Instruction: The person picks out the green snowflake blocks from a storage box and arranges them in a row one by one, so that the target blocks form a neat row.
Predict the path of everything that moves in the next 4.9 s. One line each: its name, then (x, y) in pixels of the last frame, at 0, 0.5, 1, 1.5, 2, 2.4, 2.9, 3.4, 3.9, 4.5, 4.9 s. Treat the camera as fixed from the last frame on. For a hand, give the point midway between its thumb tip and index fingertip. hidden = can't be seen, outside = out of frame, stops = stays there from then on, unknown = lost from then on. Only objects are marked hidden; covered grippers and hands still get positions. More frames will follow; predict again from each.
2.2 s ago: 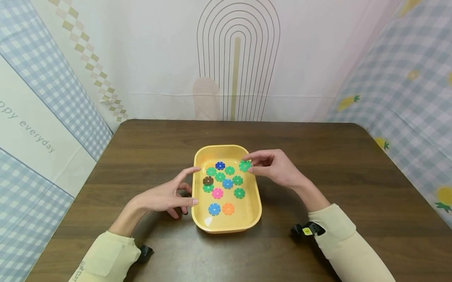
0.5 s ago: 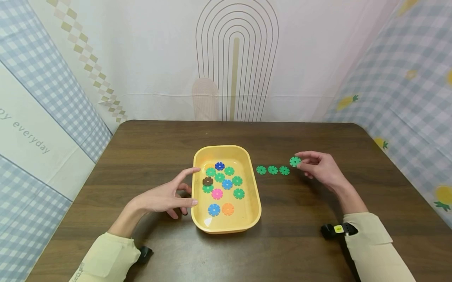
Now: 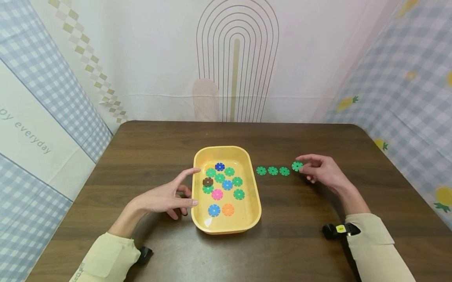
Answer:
right hand: (300, 164) (299, 168) (299, 169) (299, 169) (280, 164) (247, 179) (239, 193) stops

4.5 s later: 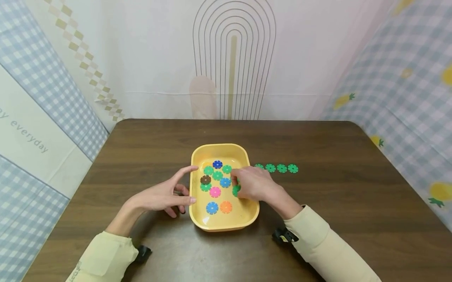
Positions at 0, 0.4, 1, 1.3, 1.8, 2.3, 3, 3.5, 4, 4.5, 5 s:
green snowflake block: (237, 190) (237, 189) (240, 180) (242, 175) (245, 167) (257, 166) (275, 164) (292, 160) (304, 160) (306, 164) (304, 167)
right hand: (239, 191) (237, 191) (239, 183) (241, 177) (245, 168) (258, 166) (277, 165) (295, 159) (305, 159) (307, 164) (305, 167)

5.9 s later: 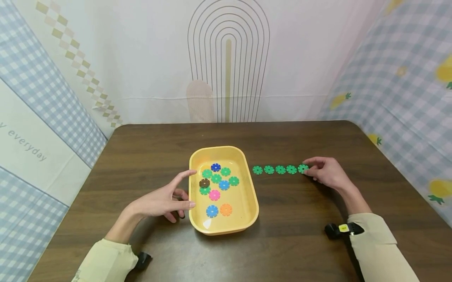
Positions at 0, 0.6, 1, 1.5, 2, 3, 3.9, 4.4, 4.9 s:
right hand: (305, 168) (306, 166) (294, 156) (256, 161) (236, 171) (233, 180) stops

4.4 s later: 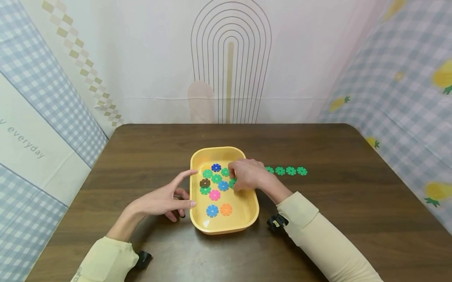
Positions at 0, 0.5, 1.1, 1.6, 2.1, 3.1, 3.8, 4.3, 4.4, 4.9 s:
green snowflake block: (232, 183) (233, 183) (233, 183) (233, 179) (236, 171) (249, 161) (271, 160) (281, 159) (284, 159) (297, 158)
right hand: (236, 184) (234, 183) (235, 181) (234, 177) (235, 171) (251, 162) (274, 161) (283, 159) (286, 158) (300, 158)

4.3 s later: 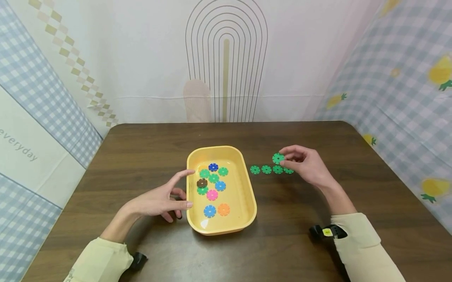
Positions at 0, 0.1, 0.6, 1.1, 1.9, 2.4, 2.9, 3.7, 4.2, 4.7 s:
green snowflake block: (279, 158) (281, 157) (294, 157) (302, 158) (311, 166) stops
right hand: (281, 158) (284, 157) (297, 156) (304, 157) (313, 165) (313, 167) (313, 168) (304, 157) (271, 152) (242, 157)

